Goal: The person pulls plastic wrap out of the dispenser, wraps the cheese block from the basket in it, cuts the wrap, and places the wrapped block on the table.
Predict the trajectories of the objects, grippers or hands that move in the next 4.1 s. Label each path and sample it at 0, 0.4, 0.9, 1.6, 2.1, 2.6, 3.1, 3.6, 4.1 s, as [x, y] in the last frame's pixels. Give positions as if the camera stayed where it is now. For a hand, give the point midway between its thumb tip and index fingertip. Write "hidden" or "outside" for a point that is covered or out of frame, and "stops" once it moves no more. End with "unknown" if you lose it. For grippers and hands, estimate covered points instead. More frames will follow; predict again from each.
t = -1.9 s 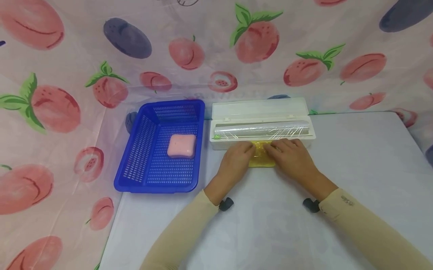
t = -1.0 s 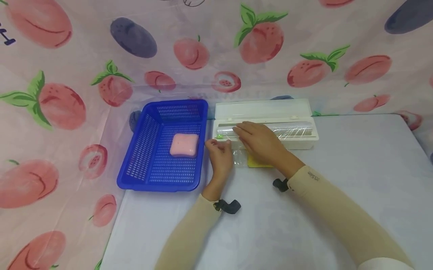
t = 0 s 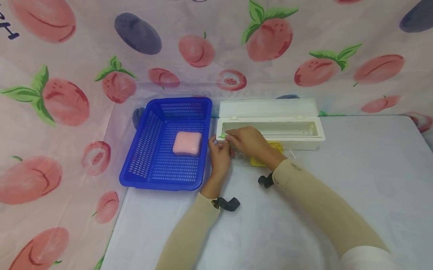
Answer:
green sliding cutter: [223, 136] [222, 135] [223, 136] [228, 135] [232, 137] [236, 137] stops
right hand: [228, 135] [224, 134] [225, 135] [230, 136] [234, 136] [237, 136] [239, 136] [244, 140] [241, 135]

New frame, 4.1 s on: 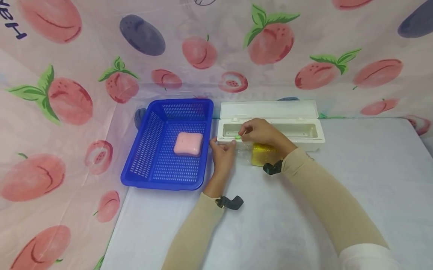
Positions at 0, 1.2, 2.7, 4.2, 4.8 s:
clear plastic wrap sheet: [262, 154] [262, 154] [262, 154] [262, 154] [279, 172]
green sliding cutter: [238, 137] [240, 138] [286, 139] [316, 138] [319, 139]
right hand: [242, 136] [245, 134] [286, 134] [317, 142] [315, 151]

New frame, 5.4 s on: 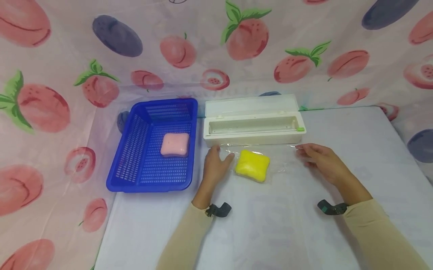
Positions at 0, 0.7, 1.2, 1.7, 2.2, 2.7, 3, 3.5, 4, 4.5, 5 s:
yellow cheese block: [252, 165] [249, 167] [249, 168] [249, 168] [249, 168] [249, 168] [249, 167] [250, 169] [251, 170] [250, 173] [251, 177]
clear plastic wrap sheet: [259, 159] [259, 161] [254, 162] [253, 163] [250, 164] [248, 165] [249, 165] [250, 167] [249, 168] [248, 172] [248, 177]
left hand: [225, 148] [231, 153] [231, 153] [228, 146] [236, 156] [235, 157] [232, 153] [237, 158] [234, 156] [233, 163] [229, 167]
right hand: [300, 147] [291, 146] [280, 143] [282, 145] [265, 151] [262, 151] [262, 152] [262, 151] [263, 154] [259, 165] [260, 177]

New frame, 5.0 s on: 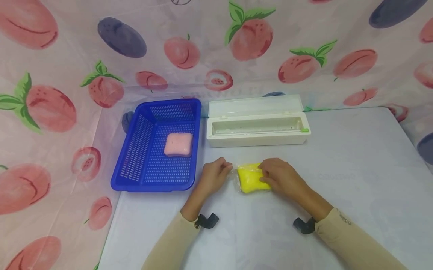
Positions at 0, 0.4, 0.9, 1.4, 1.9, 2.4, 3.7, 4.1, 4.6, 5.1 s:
yellow cheese block: [254, 178] [254, 179] [253, 179] [252, 179] [253, 181] [254, 180] [255, 184] [258, 185] [260, 181] [260, 182]
clear plastic wrap sheet: [251, 178] [251, 179] [252, 179] [252, 179] [253, 181] [254, 180] [255, 184] [258, 185] stops
left hand: [232, 167] [231, 176] [236, 179] [249, 195] [252, 198] [246, 187] [248, 187] [247, 184] [249, 183] [250, 191]
right hand: [263, 178] [259, 174] [262, 178] [266, 191] [267, 188] [264, 186] [261, 180] [262, 176] [264, 165] [265, 171]

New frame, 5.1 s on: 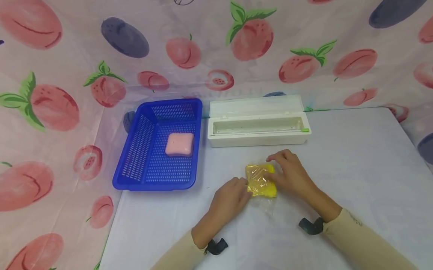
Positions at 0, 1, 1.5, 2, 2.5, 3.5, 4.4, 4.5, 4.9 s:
left hand: [251, 190] [258, 193] [258, 194] [263, 194] [261, 187] [252, 165] [257, 165] [257, 166] [257, 175]
right hand: [266, 170] [268, 209] [268, 204] [267, 191] [268, 191] [272, 162] [263, 171] [262, 175] [261, 185]

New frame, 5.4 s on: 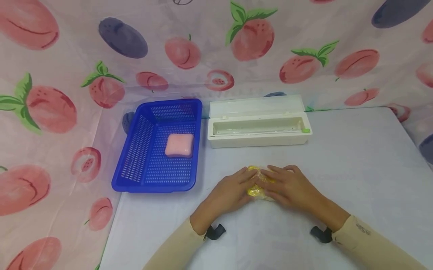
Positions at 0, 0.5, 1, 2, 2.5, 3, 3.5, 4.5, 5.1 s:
yellow cheese block: [260, 183] [261, 183] [259, 186] [271, 180] [324, 161] [343, 160] [342, 162] [334, 160] hidden
clear plastic wrap sheet: [260, 183] [261, 183] [259, 186] [271, 180] [324, 161] [343, 160] [342, 162] [334, 160] hidden
left hand: [257, 186] [257, 186] [258, 186] [264, 167] [316, 157] [332, 164] [329, 164] [242, 123] [236, 127]
right hand: [263, 188] [266, 195] [265, 183] [277, 171] [329, 154] [356, 156] [357, 158] [280, 128] [271, 128]

